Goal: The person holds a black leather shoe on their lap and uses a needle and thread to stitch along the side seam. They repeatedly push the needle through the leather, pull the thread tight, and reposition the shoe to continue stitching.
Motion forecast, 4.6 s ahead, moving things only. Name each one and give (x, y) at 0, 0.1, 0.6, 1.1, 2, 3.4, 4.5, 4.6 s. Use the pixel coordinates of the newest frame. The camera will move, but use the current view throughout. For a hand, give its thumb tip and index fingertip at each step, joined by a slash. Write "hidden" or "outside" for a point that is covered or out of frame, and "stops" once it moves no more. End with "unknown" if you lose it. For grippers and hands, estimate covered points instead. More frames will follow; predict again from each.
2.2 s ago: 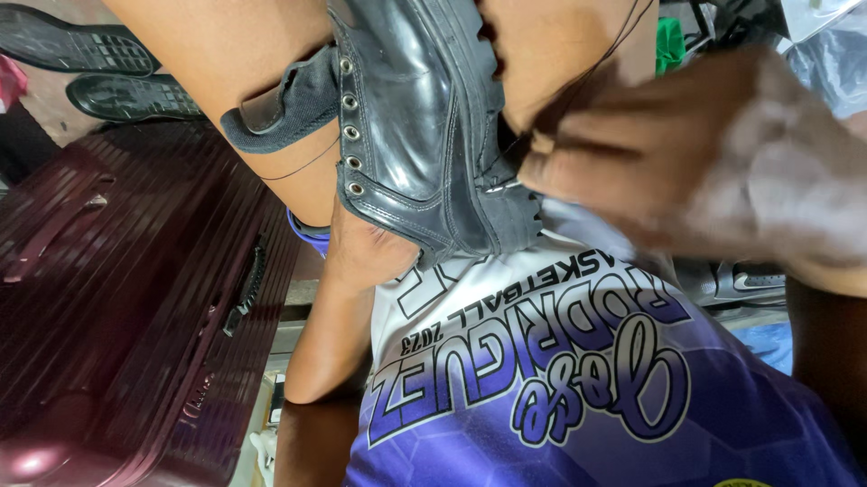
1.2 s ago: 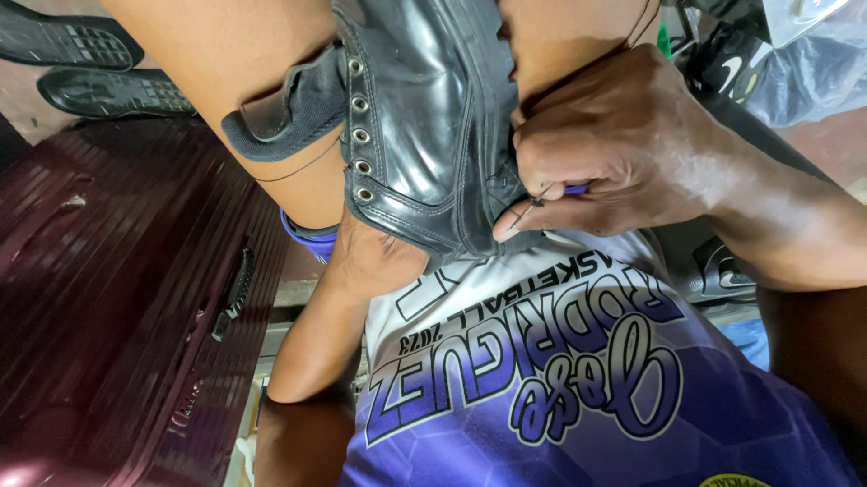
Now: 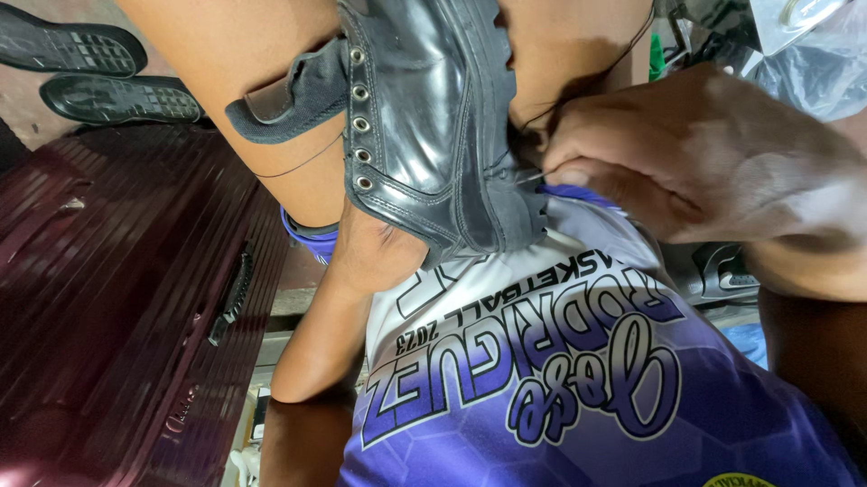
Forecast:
black leather shoe: (431, 119) (432, 119) (432, 119) (431, 116) (427, 116) (437, 110) (474, 59) (479, 44)
wooden-handled stitching awl: (536, 177) (543, 172) (540, 168) (537, 164) (559, 137) (567, 133) (634, 73) outside
black thread: (596, 78) (590, 85) (587, 85) (630, 48) (614, 65) stops
left hand: (436, 199)/(443, 161) (437, 202)/(446, 164) (439, 199)/(439, 150) (444, 200)/(448, 158) (415, 192)/(438, 164) (394, 197)/(398, 187) (521, 112)/(514, 96) (483, 106)/(489, 71)
right hand: (576, 179)/(570, 165) (593, 178)/(580, 154) (585, 211)/(573, 176) (512, 169)/(529, 157) (491, 224)/(519, 107) (504, 207)/(539, 100) (568, 104)/(613, 6) (687, 37)/outside

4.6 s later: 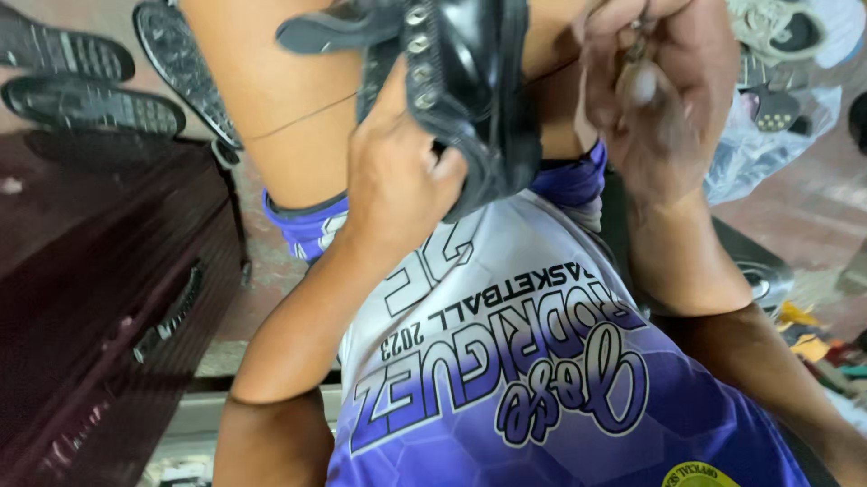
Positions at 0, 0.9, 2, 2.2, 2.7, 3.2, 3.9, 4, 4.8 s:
black leather shoe: (461, 84) (415, 117) (412, 137) (417, 138) (440, 128) (440, 127) (455, 133) stops
wooden-handled stitching awl: (637, 49) (532, 141) (483, 178) (486, 176) (501, 174) (497, 178) (508, 184) stops
left hand: (460, 136)/(468, 105) (419, 180)/(419, 141) (399, 209)/(419, 195) (403, 208)/(423, 194) (430, 217)/(441, 206) (428, 206)/(448, 185) (423, 200)/(429, 179) (427, 194)/(426, 173) (367, 171)/(400, 155)
right hand: (618, 78)/(604, 32) (487, 194)/(505, 126) (529, 199)/(495, 169) (537, 201)/(503, 164) (577, 221)/(529, 170) (565, 211)/(533, 172) (548, 193)/(533, 171) (551, 203)/(541, 181) (543, 197)/(536, 179)

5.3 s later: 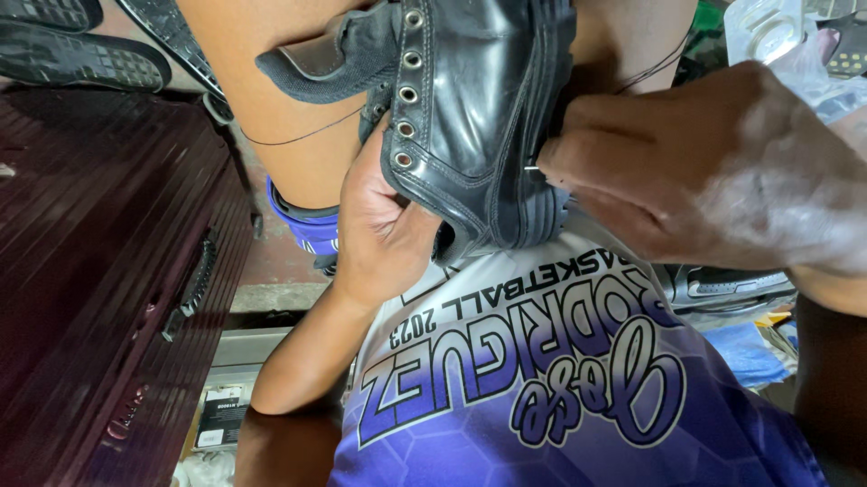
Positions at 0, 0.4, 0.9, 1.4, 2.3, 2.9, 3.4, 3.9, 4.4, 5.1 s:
black leather shoe: (480, 115) (471, 109) (471, 114) (470, 113) (455, 110) (457, 108) (453, 106) (455, 107) (456, 113) (409, 174)
wooden-handled stitching awl: (534, 168) (530, 168) (533, 172) (532, 163) (544, 158) (549, 158) (553, 158) (559, 192) (619, 160) (688, 226)
black thread: (648, 73) (648, 73) (648, 73) (648, 73) (648, 73) (648, 73) (648, 73) (648, 73) (648, 73) (704, 79)
left hand: (454, 174)/(449, 133) (460, 172)/(462, 139) (460, 191)/(464, 172) (468, 171)/(465, 151) (462, 190)/(475, 178) (462, 187)/(470, 161) (460, 190)/(468, 167) (465, 185)/(470, 156) (453, 194)/(472, 162) (359, 220)/(365, 142)
right hand: (568, 194)/(569, 163) (577, 184)/(577, 169) (568, 205)/(568, 182) (573, 174)/(576, 175) (568, 202)/(658, 171) (616, 172)/(626, 165) (591, 167)/(626, 133) (571, 226)/(604, 153) (536, 209)/(565, 142) (547, 245)/(541, 201)

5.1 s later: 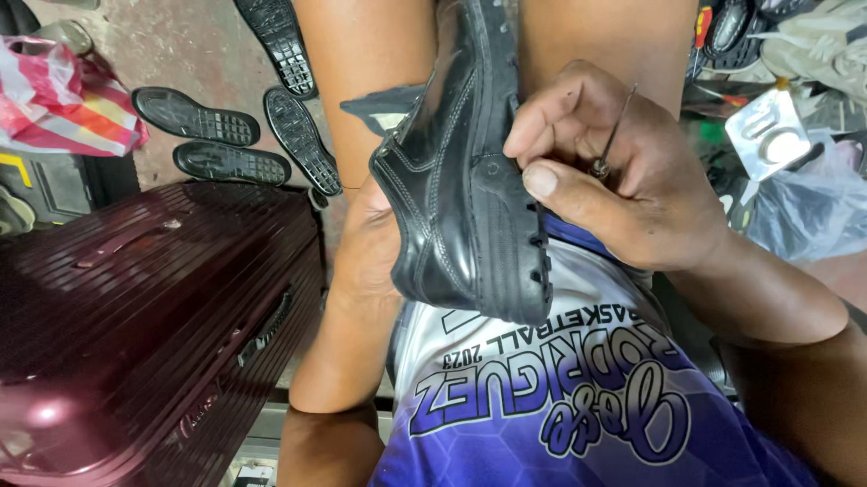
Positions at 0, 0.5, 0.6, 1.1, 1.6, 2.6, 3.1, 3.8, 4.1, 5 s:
black leather shoe: (467, 156) (510, 161) stops
wooden-handled stitching awl: (603, 160) (627, 182) (628, 180) (601, 183) (577, 187) (573, 178) (592, 192) stops
black thread: (635, 131) (653, 124) (652, 122) (614, 134) (614, 131) (607, 131) (608, 133) (612, 135) stops
left hand: (436, 196)/(444, 154) (504, 202)/(510, 151) (501, 198)/(511, 150) (499, 205)/(517, 176) (512, 201)/(528, 188) (513, 204)/(532, 195) (515, 209)/(523, 199) (514, 213)/(518, 195) stops
right hand: (536, 177)/(531, 152) (571, 194)/(573, 157) (567, 191)/(573, 157) (612, 198)/(607, 194) (601, 196)/(590, 178) (597, 195)/(583, 172) (571, 186)/(587, 183) (576, 188)/(593, 184) stops

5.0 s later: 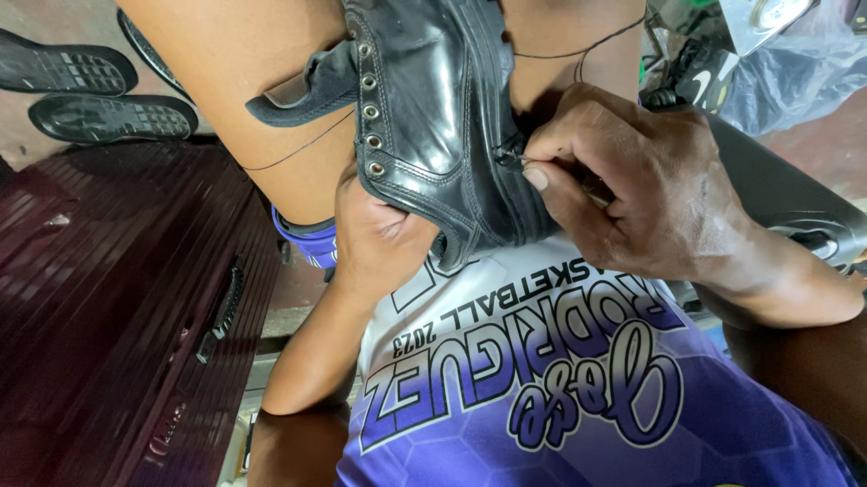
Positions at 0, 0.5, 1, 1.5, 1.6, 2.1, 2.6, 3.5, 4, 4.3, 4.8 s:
black leather shoe: (436, 119) (441, 122) (431, 120) (437, 121) (438, 117) (437, 118) (436, 118) (434, 119) (440, 118) (438, 115) (469, 104)
wooden-handled stitching awl: (549, 162) (547, 161) (545, 163) (548, 159) (549, 160) (546, 151) (550, 166) (594, 43) (573, 59) (560, 37) hidden
black thread: (583, 54) (580, 55) (582, 51) (578, 54) (581, 51) (581, 52) (586, 49) (548, 133) (293, 156) (287, 173) (247, 192)
left hand: (452, 181)/(448, 161) (459, 180)/(455, 168) (449, 179)/(444, 157) (451, 168)/(447, 154) (455, 174)/(448, 159) (453, 181)/(452, 163) (444, 168)/(441, 140) (434, 172)/(436, 145) (443, 178)/(453, 153) (424, 168)/(424, 124) (459, 253)/(458, 213)
right hand: (532, 161)/(552, 159) (532, 155)/(550, 149) (529, 155)/(547, 156) (527, 153)/(551, 153) (526, 150)/(546, 149) (528, 153)/(553, 152) (549, 193)/(569, 180) (551, 53)/(540, 60) (515, 52)/(527, 62) (499, 44)/(532, 88) outside

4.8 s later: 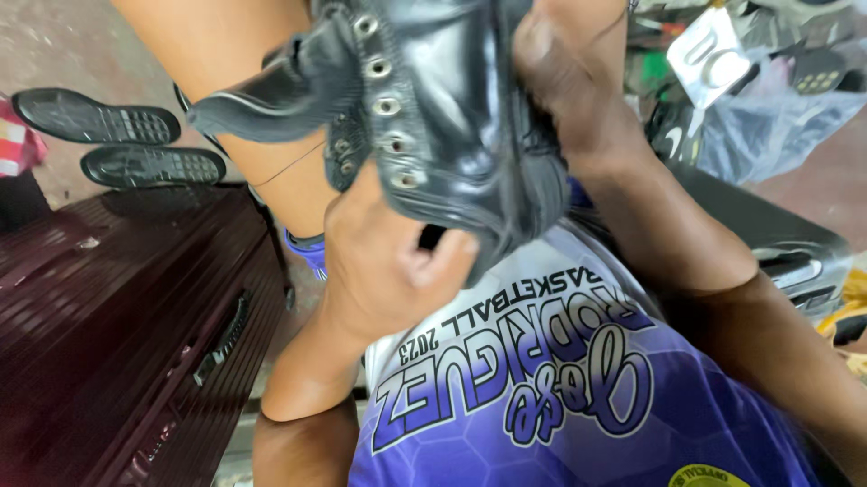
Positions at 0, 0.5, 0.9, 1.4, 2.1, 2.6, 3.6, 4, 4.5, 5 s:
black leather shoe: (454, 115) (461, 62) (418, 81) (391, 117) (405, 129) (414, 108) (438, 86) (452, 97) (469, 117) (436, 121)
black thread: (291, 162) (271, 159) (264, 167) (273, 171) (277, 164) (294, 157) (313, 136) (311, 158) (308, 143) (306, 153)
left hand: (447, 226)/(445, 185) (323, 294)/(274, 306) (435, 158)/(416, 129) (411, 181)/(405, 177) (407, 191)/(405, 162) (418, 199)/(419, 184) (454, 133)/(436, 103) (448, 144)/(457, 131) (235, 165)/(225, 151) (428, 181)/(428, 157)
right hand: (531, 26)/(502, 35) (522, 15)/(460, 32) outside/(420, 3) (457, 78)/(432, 55) (481, 63)/(475, 14) (470, 69)/(445, 28) (495, 23)/(440, 47) (509, 35)/(479, 58) (516, 31)/(504, 17) (607, 43)/(608, 7)

